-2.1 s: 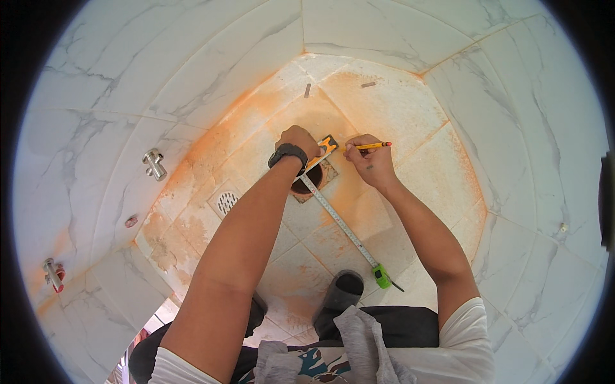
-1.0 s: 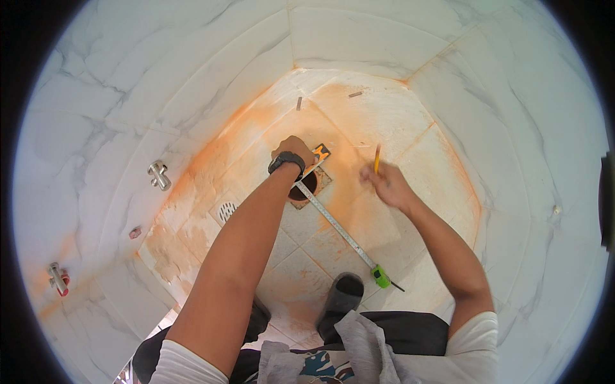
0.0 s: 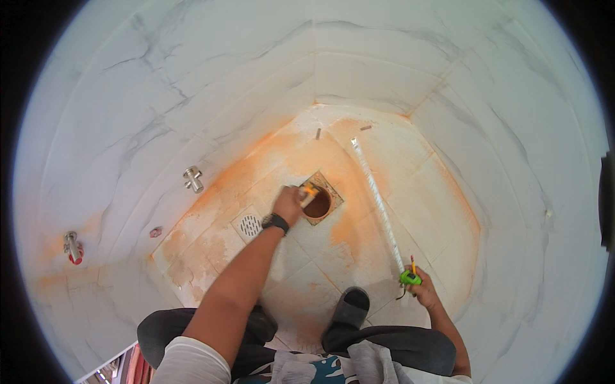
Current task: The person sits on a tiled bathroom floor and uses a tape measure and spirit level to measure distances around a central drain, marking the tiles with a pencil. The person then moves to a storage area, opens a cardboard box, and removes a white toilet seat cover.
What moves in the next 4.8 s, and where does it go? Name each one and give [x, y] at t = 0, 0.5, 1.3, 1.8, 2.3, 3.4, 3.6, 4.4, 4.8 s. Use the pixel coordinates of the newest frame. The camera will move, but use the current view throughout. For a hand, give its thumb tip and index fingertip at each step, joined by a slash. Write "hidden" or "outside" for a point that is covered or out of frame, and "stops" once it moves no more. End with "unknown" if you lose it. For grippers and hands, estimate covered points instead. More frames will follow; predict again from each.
yellow spirit level: [306, 195] [305, 208] [306, 207] [306, 207] [306, 207] [265, 262] [289, 270] [278, 275] [278, 275]
green tape measure: [410, 278] [381, 217] [374, 212] [374, 213] [374, 213] [329, 258] [326, 255] [327, 253] [328, 260]
yellow pencil: [413, 267] [379, 208] [370, 203] [371, 204] [372, 204] [325, 247] [325, 244] [324, 240] [349, 209]
left hand: [301, 194]/[299, 192] [317, 193]/[316, 190] [315, 202]/[309, 191] [308, 218]/[298, 199] [305, 223]/[294, 201] [253, 274]/[254, 256] [271, 281]/[275, 266] [316, 256]/[311, 234] [322, 259]/[312, 234]
right hand: [405, 285]/[403, 272] [372, 217]/[381, 211] [365, 212]/[375, 206] [366, 213]/[375, 206] [365, 212]/[374, 206] [319, 258]/[326, 253] [316, 254]/[326, 251] [315, 253]/[328, 248] [327, 218]/[338, 227]

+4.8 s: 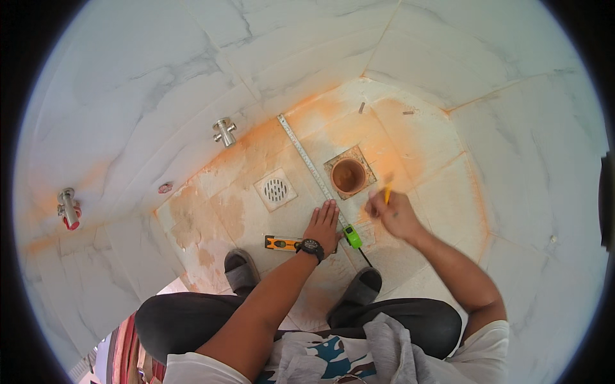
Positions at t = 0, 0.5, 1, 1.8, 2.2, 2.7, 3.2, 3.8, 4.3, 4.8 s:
green tape measure: [353, 237] [353, 237] [353, 237] [353, 237] [353, 237] [353, 237] [353, 237] [352, 235] [351, 234] [425, 271]
yellow pencil: [387, 191] [342, 211] [341, 219] [341, 218] [341, 218] [341, 216] [341, 218] [348, 194] [349, 223] [430, 251]
left hand: [341, 234]/[335, 208] [344, 241]/[342, 214] [345, 247]/[341, 217] unknown
right hand: [366, 196]/[370, 207] [333, 195]/[332, 193] [329, 200]/[329, 198] [327, 199]/[329, 196] [328, 201]/[328, 197] [327, 201]/[328, 198] [327, 201]/[329, 198] [344, 180]/[337, 187] [345, 242]/[360, 231] [420, 277]/[421, 260]

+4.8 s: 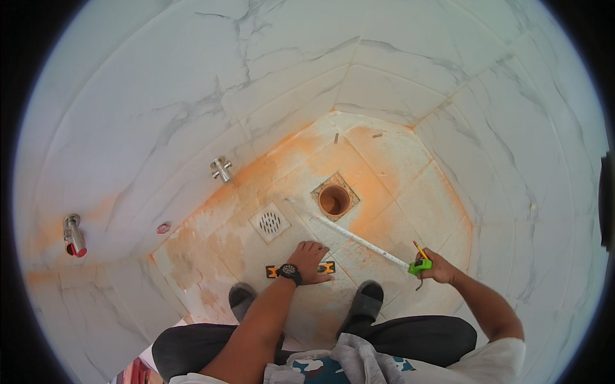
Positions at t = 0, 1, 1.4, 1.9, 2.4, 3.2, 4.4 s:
yellow spirit level: [301, 270] [319, 201] [323, 199] [323, 200] [325, 198] stops
green tape measure: [420, 266] [428, 297] [416, 299] stops
yellow pencil: [421, 252] [428, 292] [422, 295] [432, 240] [364, 179] [355, 167] [357, 166]
left hand: [329, 276]/[325, 247] [317, 213]/[307, 202] [316, 204]/[307, 195] [304, 223]/[303, 206] [309, 221]/[306, 206] [314, 220]/[311, 201] [313, 211]/[309, 204]
right hand: [417, 277]/[415, 262] [421, 294]/[430, 296] [418, 293]/[435, 292] [429, 249]/[438, 242] [363, 187]/[367, 184] [353, 181]/[356, 181] [353, 181]/[357, 183]

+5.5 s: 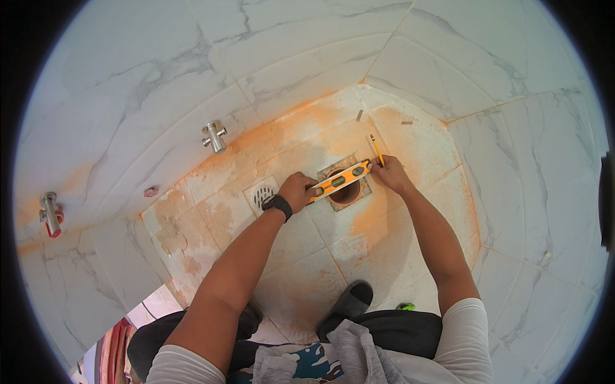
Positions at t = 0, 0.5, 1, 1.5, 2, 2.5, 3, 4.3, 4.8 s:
yellow spirit level: [338, 181] [338, 183] [343, 180] [345, 179] [345, 181] [343, 180] [344, 180] [304, 199] [301, 199]
yellow pencil: [378, 151] [377, 151] [377, 150] [375, 178] [336, 204] [332, 207] [375, 193] [341, 176] [344, 176]
left hand: [318, 192]/[316, 184] [322, 190]/[344, 172] [336, 184]/[345, 180] [337, 182]/[346, 178] [341, 182]/[344, 180] [339, 182]/[344, 179] [334, 188]/[344, 176] [292, 217]/[294, 192] [290, 215]/[291, 193]
right hand: [370, 165]/[374, 168] [370, 166]/[373, 169] [370, 166]/[373, 169] [366, 184]/[366, 190] [331, 206]/[327, 202] [332, 208]/[329, 203] [364, 197]/[368, 206] [329, 186]/[333, 189] [330, 186]/[331, 189]

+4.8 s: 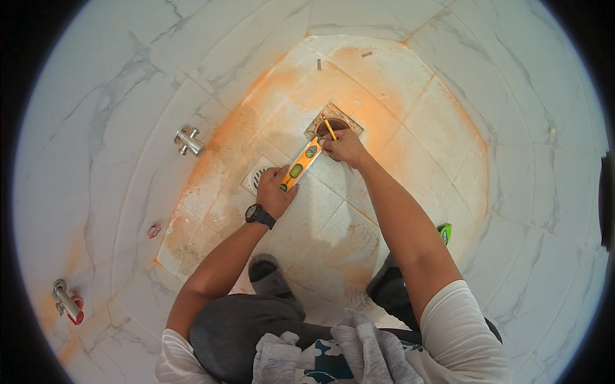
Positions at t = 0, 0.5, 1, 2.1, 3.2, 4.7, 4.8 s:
yellow spirit level: [299, 167] [299, 167] [299, 167] [304, 162] [300, 168] [358, 87] [358, 88]
yellow pencil: [330, 128] [331, 128] [330, 128] [335, 149] [309, 181] [404, 113] [406, 95]
left hand: [296, 187]/[287, 166] [296, 187]/[288, 166] [296, 187]/[287, 166] [289, 179]/[298, 171] [287, 179]/[296, 172] [358, 99]/[352, 82] [358, 101]/[352, 83]
right hand: [321, 142]/[323, 145] [321, 144]/[323, 146] [322, 145]/[323, 147] [333, 141]/[334, 148] [306, 180]/[306, 183] [403, 100]/[393, 109] [398, 92]/[394, 99]

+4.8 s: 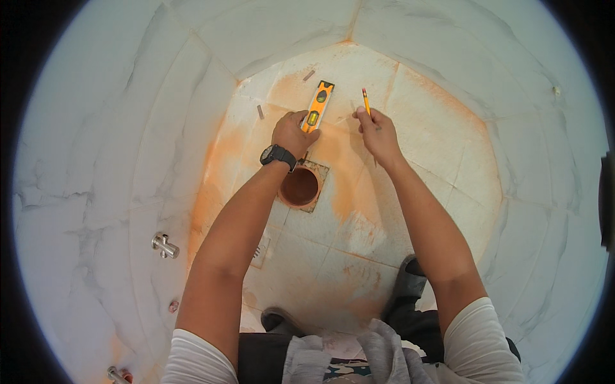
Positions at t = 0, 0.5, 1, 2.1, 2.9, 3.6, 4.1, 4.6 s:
yellow pencil: [367, 108] [333, 82] [340, 77] [340, 79] [362, 75] [328, 145] [341, 103] [355, 182]
left hand: [317, 132]/[305, 113] [314, 137]/[308, 123] stops
right hand: [355, 109]/[357, 116] [321, 100]/[338, 82] [323, 100]/[338, 87] [322, 100]/[336, 86] [355, 66]/[361, 75] [321, 138]/[323, 132] [333, 100]/[333, 95] [343, 185]/[353, 185]

